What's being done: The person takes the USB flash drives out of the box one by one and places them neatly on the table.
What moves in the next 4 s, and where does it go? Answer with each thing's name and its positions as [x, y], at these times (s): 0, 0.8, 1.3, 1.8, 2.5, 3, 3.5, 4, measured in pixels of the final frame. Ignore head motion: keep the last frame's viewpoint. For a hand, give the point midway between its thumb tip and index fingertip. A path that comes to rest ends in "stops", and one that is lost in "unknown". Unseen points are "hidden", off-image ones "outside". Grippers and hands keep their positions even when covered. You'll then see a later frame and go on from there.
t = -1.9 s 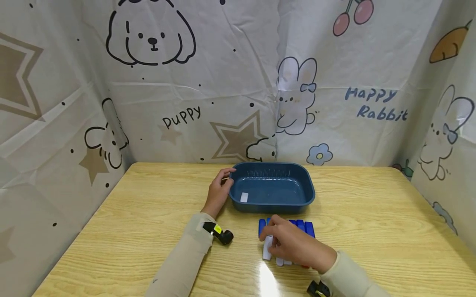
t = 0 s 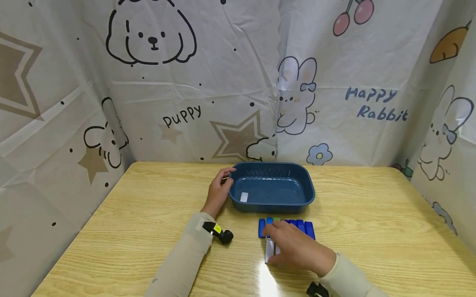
right hand: [259, 245] [261, 248] [260, 246] [258, 232] [244, 202] [238, 196] [234, 195] [234, 198]

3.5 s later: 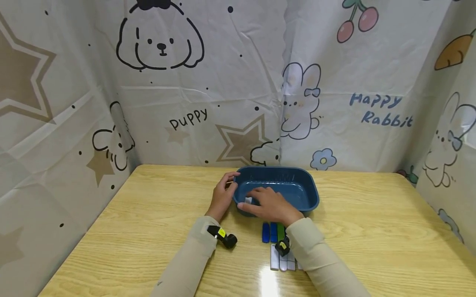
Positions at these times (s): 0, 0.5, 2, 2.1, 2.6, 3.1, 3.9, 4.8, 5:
white USB flash drive: [248, 200] [249, 202] [249, 200] [248, 202] [250, 201] [254, 199] [260, 192] [270, 218] [269, 225]
right hand: [238, 199] [238, 202] [241, 203] [242, 202] [246, 199] [251, 195] [256, 186] [264, 208] [262, 215]

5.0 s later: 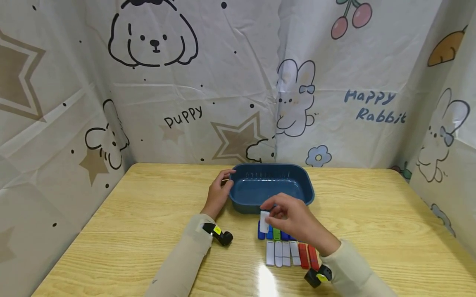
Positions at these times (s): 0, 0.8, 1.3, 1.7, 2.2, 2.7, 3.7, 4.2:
white USB flash drive: [264, 222] [259, 246] [260, 250] stops
right hand: [257, 212] [249, 237] [251, 242] [249, 247] [249, 250] [250, 248] stops

